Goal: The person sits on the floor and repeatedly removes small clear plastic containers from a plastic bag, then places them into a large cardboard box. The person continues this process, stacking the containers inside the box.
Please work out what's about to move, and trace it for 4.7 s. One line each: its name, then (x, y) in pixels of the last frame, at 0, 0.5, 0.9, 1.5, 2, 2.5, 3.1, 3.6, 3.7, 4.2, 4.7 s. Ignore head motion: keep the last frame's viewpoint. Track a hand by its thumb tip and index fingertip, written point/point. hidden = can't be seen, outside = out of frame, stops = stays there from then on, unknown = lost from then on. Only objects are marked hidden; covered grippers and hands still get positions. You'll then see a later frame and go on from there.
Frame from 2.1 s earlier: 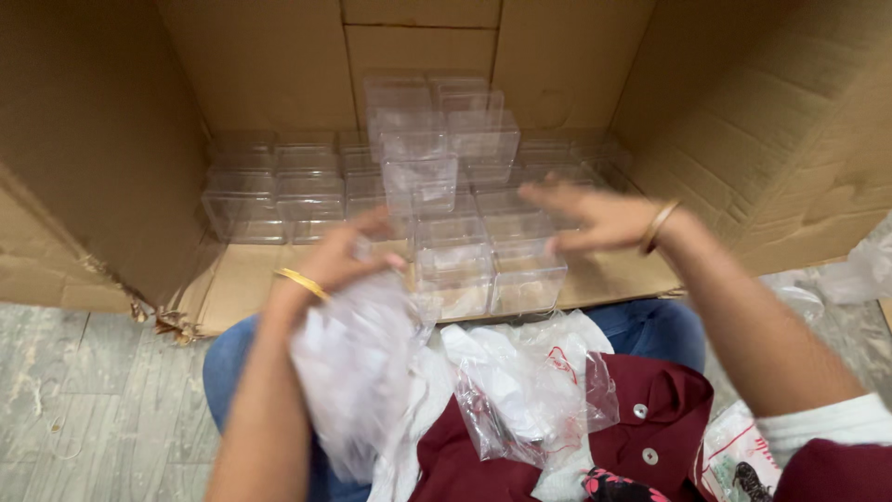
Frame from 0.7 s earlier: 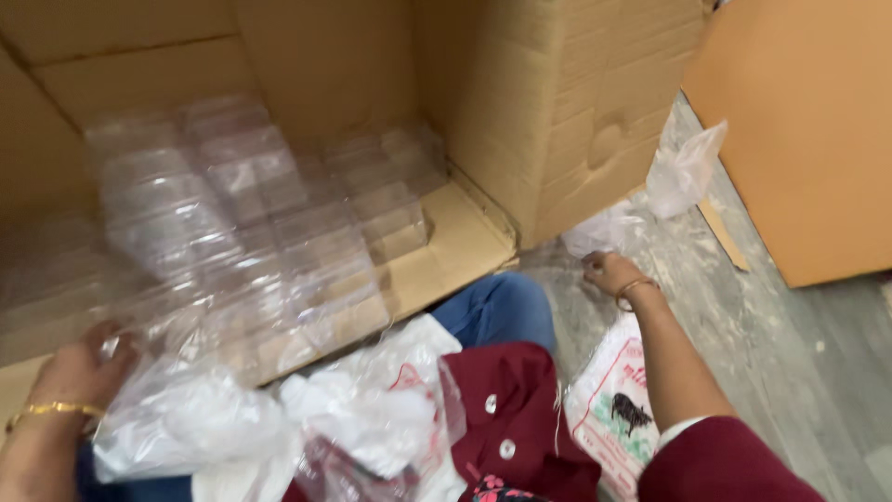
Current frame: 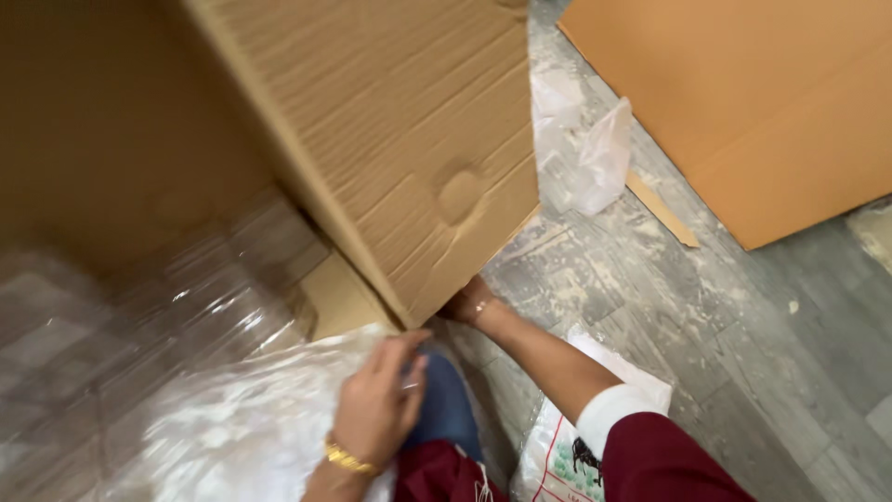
clear plastic container: (176, 500) (176, 500) (176, 500) (176, 500) (176, 500) (176, 500) (176, 500) (176, 500) (176, 500) (260, 477) (335, 434)
clear plastic bag: (251, 418) (476, 398) (483, 398) (485, 427) outside outside outside (292, 485) (289, 464) (332, 451) (354, 422)
container wrapped in translucent bag: (599, 160) (599, 160) (564, 78) hidden hidden hidden hidden hidden hidden hidden hidden
left hand: (421, 371)/(424, 342) (457, 323)/(449, 296) (485, 337)/(476, 311) (508, 343)/(504, 305) (356, 308)/(381, 287) (205, 400)/(206, 362) (227, 398)/(256, 402) (247, 411)/(234, 403) (242, 404)/(232, 383) (283, 393)/(282, 382) (310, 374)/(305, 373)
right hand: (428, 283)/(419, 254) (644, 194)/(671, 195) (545, 130)/(570, 106) (538, 209)/(545, 185) (499, 293)/(487, 276) (254, 407)/(249, 383) (302, 362)/(299, 377) (334, 345)/(316, 341) (333, 334)/(299, 326) (380, 331)/(363, 324) (384, 324)/(380, 326)

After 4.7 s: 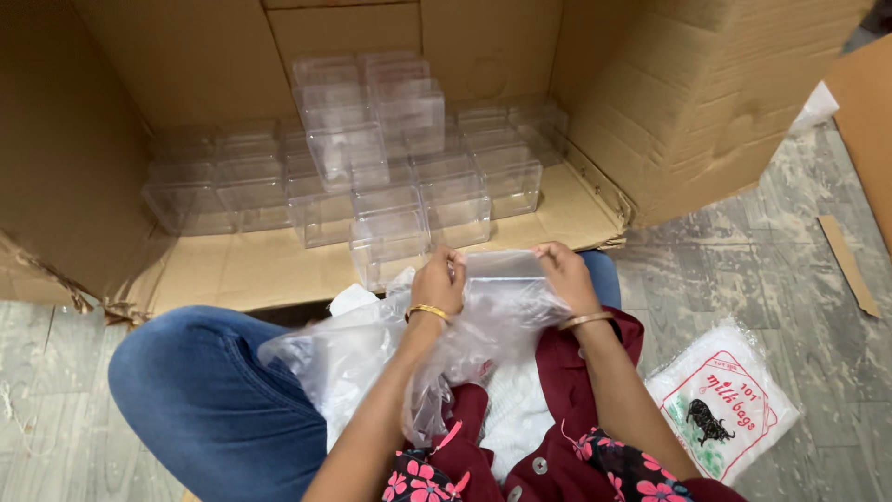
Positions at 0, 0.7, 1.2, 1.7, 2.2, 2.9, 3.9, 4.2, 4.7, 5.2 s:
clear plastic container: (505, 293) (716, 309) hidden hidden hidden hidden hidden hidden hidden hidden
clear plastic container: (387, 252) (387, 252) (387, 252) (387, 252) (387, 252) (427, 278) (720, 290) (736, 224) stops
clear plastic bag: (499, 304) (711, 304) (775, 216) (775, 216) (775, 216) (775, 216) (775, 216) hidden hidden hidden
clear plastic bag: hidden (419, 350) (396, 350) (400, 352) (404, 339) (426, 330) (710, 289) (724, 220) stops
clear plastic bag: hidden hidden hidden hidden hidden hidden (452, 344) (453, 342) (462, 344) (467, 281)
left hand: (465, 260)/(459, 258) (445, 263)/(447, 238) (424, 266)/(426, 243) (421, 272)/(438, 276) (404, 285)/(400, 297) (393, 261)/(394, 266) (423, 243)/(441, 231) (414, 245)/(437, 239) (414, 254)/(426, 265) (429, 222)/(436, 198)
right hand: (538, 252)/(530, 254) (767, 321)/(757, 317) (438, 313)/(440, 264) (455, 277)/(448, 271) (489, 246)/(482, 250) (472, 246)/(462, 247) (759, 300)/(757, 295) (532, 264)/(530, 230) (494, 257)/(489, 277) (504, 203)/(484, 174)

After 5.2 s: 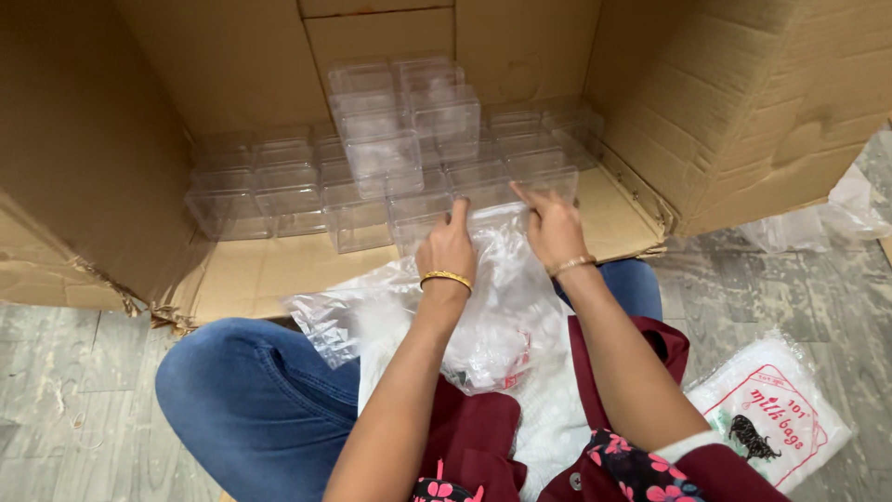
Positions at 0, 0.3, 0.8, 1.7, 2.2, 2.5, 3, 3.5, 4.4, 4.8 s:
clear plastic container: (492, 212) (499, 271) (488, 302) (737, 280) hidden hidden hidden hidden hidden hidden
clear plastic container: (420, 223) (420, 223) (420, 223) (420, 223) (420, 223) (420, 223) (420, 223) (435, 239) (557, 256) (810, 245)
clear plastic bag: (495, 286) (532, 327) (514, 326) (734, 282) hidden hidden hidden hidden hidden hidden
clear plastic bag: hidden hidden (350, 298) (375, 262) (383, 270) (420, 260) (455, 263) (445, 263) (536, 294) (810, 241)
left hand: (457, 226)/(464, 202) (458, 251)/(467, 243) (446, 262)/(439, 262) (361, 190)/(369, 177) (355, 197)/(372, 183) (404, 220)/(410, 210) (399, 245)/(394, 258) (395, 230)/(399, 222) (465, 263)/(474, 259) (488, 330)/(470, 326)
right hand: (534, 208)/(514, 178) (548, 250)/(540, 242) (522, 272)/(519, 261) (804, 291)/(788, 283) (406, 268)/(415, 230) (441, 240)/(432, 238) (537, 220)/(527, 238) (477, 217)/(470, 206) (609, 267)/(587, 264) (886, 253)/(859, 245)

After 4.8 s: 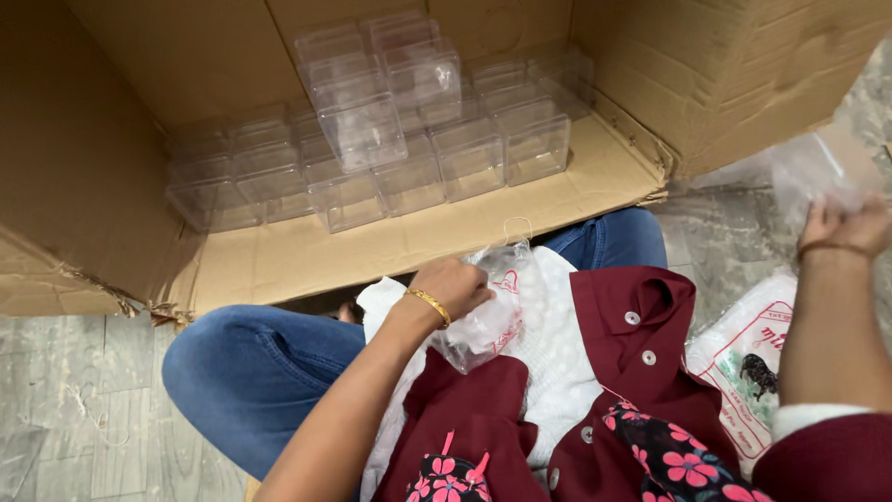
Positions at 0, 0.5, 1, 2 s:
clear plastic container: (819, 174) (789, 198) stops
clear plastic bag: (819, 170) (788, 188) stops
white wiping cloth: (484, 318) (486, 321) (448, 297) (375, 233)
clear bag with red print: (488, 310) (483, 310) (467, 320) (469, 311)
left hand: (493, 294)/(475, 293) (493, 308)/(481, 303) (443, 258)/(445, 254) (302, 211)/(317, 217)
right hand: outside/(871, 169) (630, 163)/(622, 154) (478, 293)/(463, 271) (431, 235)/(412, 195)

